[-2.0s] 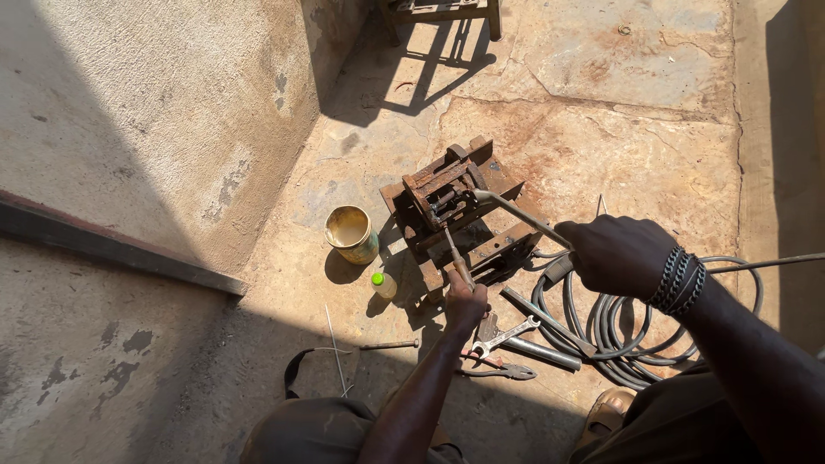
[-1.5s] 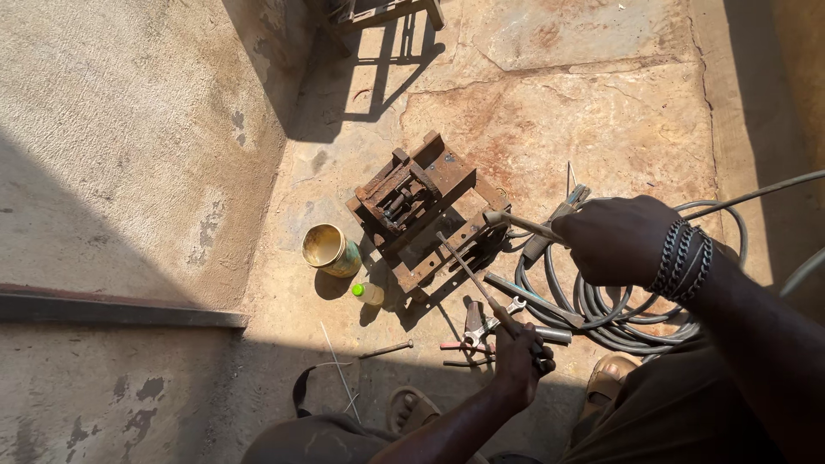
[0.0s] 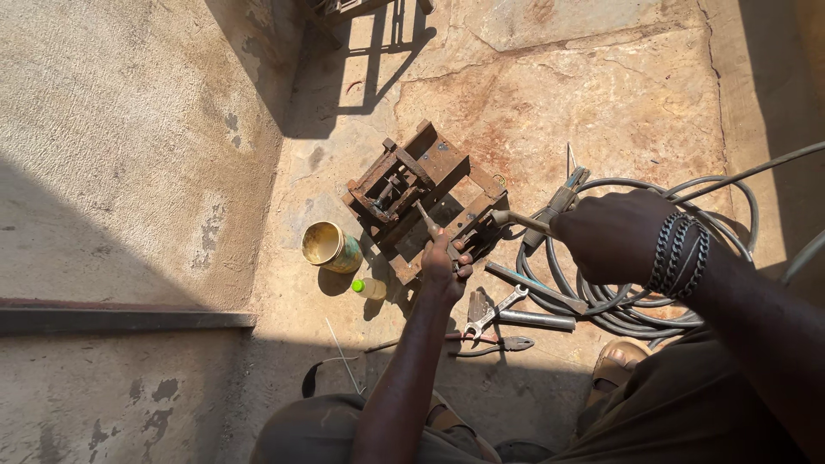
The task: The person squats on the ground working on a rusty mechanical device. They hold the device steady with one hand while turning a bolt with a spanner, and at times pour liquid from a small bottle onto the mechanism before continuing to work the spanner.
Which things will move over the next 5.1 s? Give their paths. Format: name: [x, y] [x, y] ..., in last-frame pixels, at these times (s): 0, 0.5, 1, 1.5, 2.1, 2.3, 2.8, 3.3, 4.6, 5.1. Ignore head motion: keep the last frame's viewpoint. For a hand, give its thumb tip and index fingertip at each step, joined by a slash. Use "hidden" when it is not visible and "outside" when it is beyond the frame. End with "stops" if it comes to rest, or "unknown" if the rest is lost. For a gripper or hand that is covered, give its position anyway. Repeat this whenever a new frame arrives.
long ring spanner: [557, 232] [568, 239] [572, 239] [568, 236] [581, 226] [559, 214] [536, 108] [527, 124] [450, 122] [437, 122]
wooden-handled screwdriver: [437, 233] [418, 211] [413, 212] [414, 203] [413, 206] [409, 209] [406, 224] stops
left hand: [438, 229]/[444, 235] [419, 199]/[428, 206] [425, 205]/[433, 215] [436, 192]/[421, 197] [432, 190]/[420, 205] [430, 189]/[420, 205] [344, 202]/[345, 193] [396, 202]/[376, 187] [384, 194]/[391, 181] [385, 193]/[397, 185]
right hand: [595, 254]/[581, 245] [604, 251]/[581, 245] [598, 246]/[589, 242] [588, 244]/[572, 235] [595, 238]/[581, 224] [566, 231]/[556, 207] [613, 187]/[603, 131] [543, 198]/[531, 170] [475, 116]/[474, 109] [454, 117]/[456, 106]

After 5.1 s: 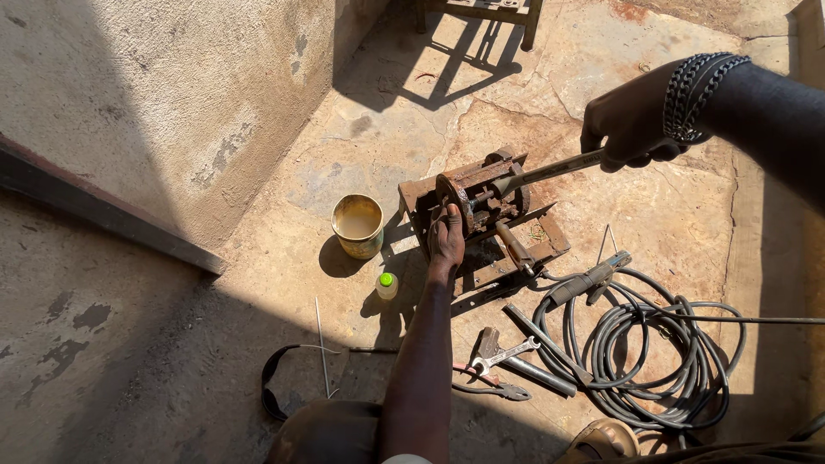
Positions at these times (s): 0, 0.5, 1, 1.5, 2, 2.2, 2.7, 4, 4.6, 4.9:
long ring spanner: [577, 162] [580, 170] [577, 177] [576, 184] [577, 200] [579, 207] [575, 218] [559, 240] [552, 245] [548, 247]
left hand: [455, 199]/[453, 195] [454, 203]/[455, 199] [443, 196]/[444, 199] [437, 196]/[442, 205] [436, 194]/[446, 213] [436, 195]/[446, 221] [436, 195]/[445, 213] [431, 193]/[439, 213] [429, 192]/[429, 203] [430, 191]/[440, 207]
right hand: [609, 167]/[599, 157] [617, 176]/[600, 166] [618, 186]/[600, 175] [614, 183]/[618, 197] [615, 211]/[621, 210] [620, 223]/[619, 218] [620, 244]/[614, 236] [612, 291]/[597, 261] [602, 311]/[590, 276] [597, 321]/[587, 281]

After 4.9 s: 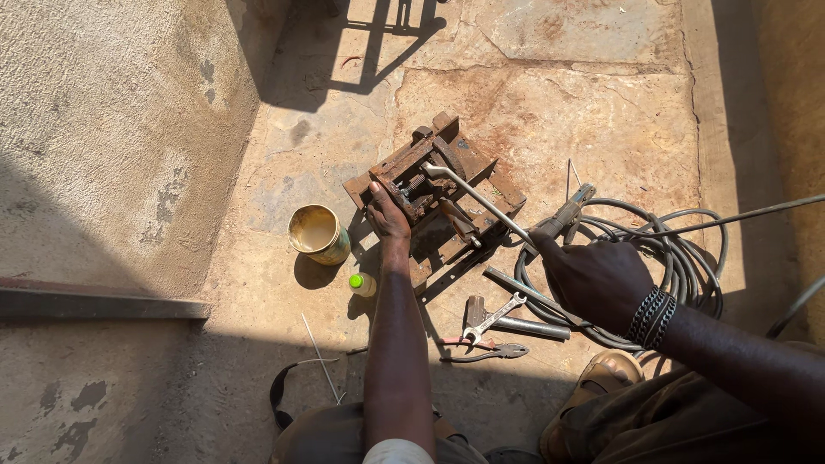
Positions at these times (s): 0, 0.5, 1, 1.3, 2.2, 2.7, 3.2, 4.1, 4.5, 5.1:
long ring spanner: [492, 209] [488, 212] [487, 215] [484, 215] [483, 217] [467, 230] [457, 229] [455, 219] stops
small bottle with green cap: [362, 284] [362, 284] [362, 284] [362, 284] [362, 288] [343, 287] [325, 180] [363, 143] stops
left hand: [372, 182]/[393, 191] [377, 187]/[392, 205] [380, 190]/[396, 209] [383, 191]/[396, 205] [384, 271]/[345, 281] [362, 270]/[331, 270] [322, 196]/[320, 160] [384, 128]/[366, 143] [381, 132]/[358, 143] [377, 131]/[356, 145]
right hand: [555, 269]/[538, 232] [549, 281]/[535, 240] [542, 288]/[533, 250] [538, 289]/[531, 255] [522, 286]/[529, 268] [510, 299]/[514, 276] [496, 298]/[501, 273] stops

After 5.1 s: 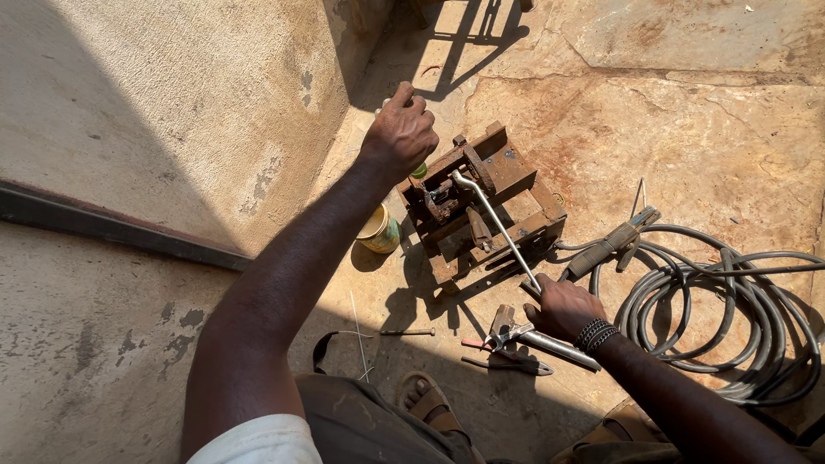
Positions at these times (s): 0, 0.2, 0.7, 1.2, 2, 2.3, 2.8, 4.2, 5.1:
long ring spanner: [500, 227] [502, 227] [513, 223] [523, 222] [529, 234] [534, 234] [526, 237] [517, 235] [539, 229]
small bottle with green cap: [406, 146] [403, 159] [381, 261] [404, 286] [403, 280] stops
left hand: [422, 137]/[402, 149] [389, 168]/[394, 146] [409, 258]/[378, 247] [423, 278]/[397, 268] [430, 192]/[442, 198] [432, 196]/[446, 206] [437, 204]/[438, 201] [451, 195]/[447, 199] [435, 188]/[458, 197]
right hand: [530, 306]/[542, 282] [529, 304]/[541, 281] [536, 296]/[548, 274] [545, 297]/[560, 282] [562, 316]/[567, 266] [577, 332]/[564, 294] [574, 337]/[566, 322] [566, 325]/[572, 325] [568, 299]/[576, 282]

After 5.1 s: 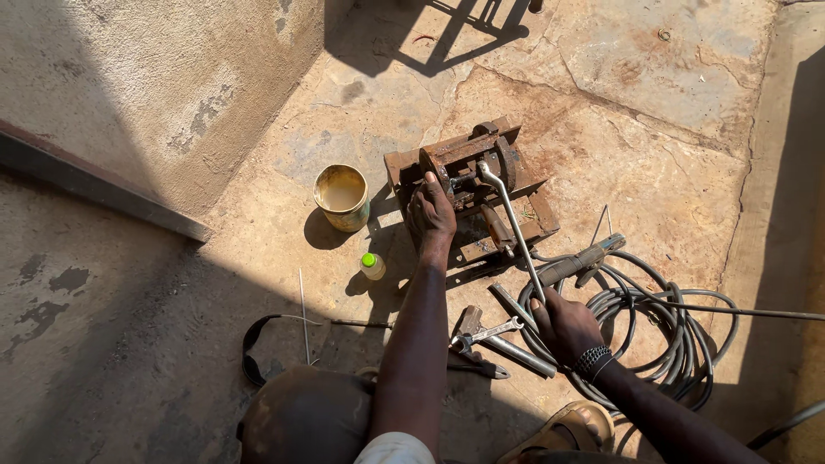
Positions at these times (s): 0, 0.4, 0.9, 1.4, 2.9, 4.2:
long ring spanner: [518, 236] [513, 240] [504, 237] [511, 224] [583, 190] [537, 133]
left hand: [430, 172]/[442, 186] [426, 175]/[442, 198] [422, 175]/[435, 195] [422, 170]/[411, 181] [434, 159]/[432, 164] [426, 164]/[434, 169]
right hand: [536, 308]/[544, 293] [528, 304]/[534, 302] [508, 291]/[517, 292] [509, 267]/[511, 265] [615, 210]/[627, 217] [575, 115]/[596, 104]

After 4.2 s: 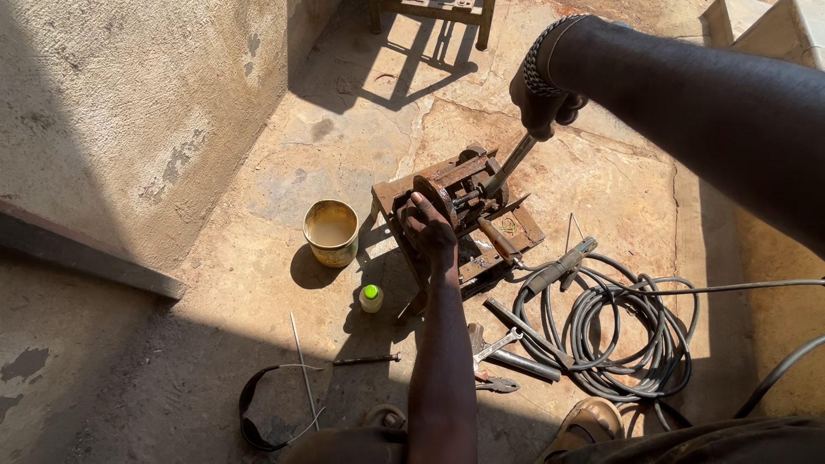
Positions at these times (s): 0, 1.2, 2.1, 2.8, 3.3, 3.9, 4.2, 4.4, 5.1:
long ring spanner: [518, 155] [507, 142] [516, 141] [521, 169] [527, 190] [547, 212] [570, 222] [571, 226] [552, 253]
left hand: [416, 192]/[418, 196] [420, 192]/[423, 203] [418, 192]/[418, 200] [414, 189]/[418, 201] [425, 207]/[402, 197] [409, 191]/[426, 212] [401, 191]/[418, 226] [412, 194]/[426, 215] [385, 208]/[397, 215]
right hand: [550, 136]/[567, 125] [532, 130]/[533, 111] [529, 143]/[523, 114] [526, 149]/[543, 154] [537, 189]/[547, 203] [553, 221]/[567, 232] [606, 243]/[566, 213] [598, 250]/[568, 224] [597, 295]/[572, 266]

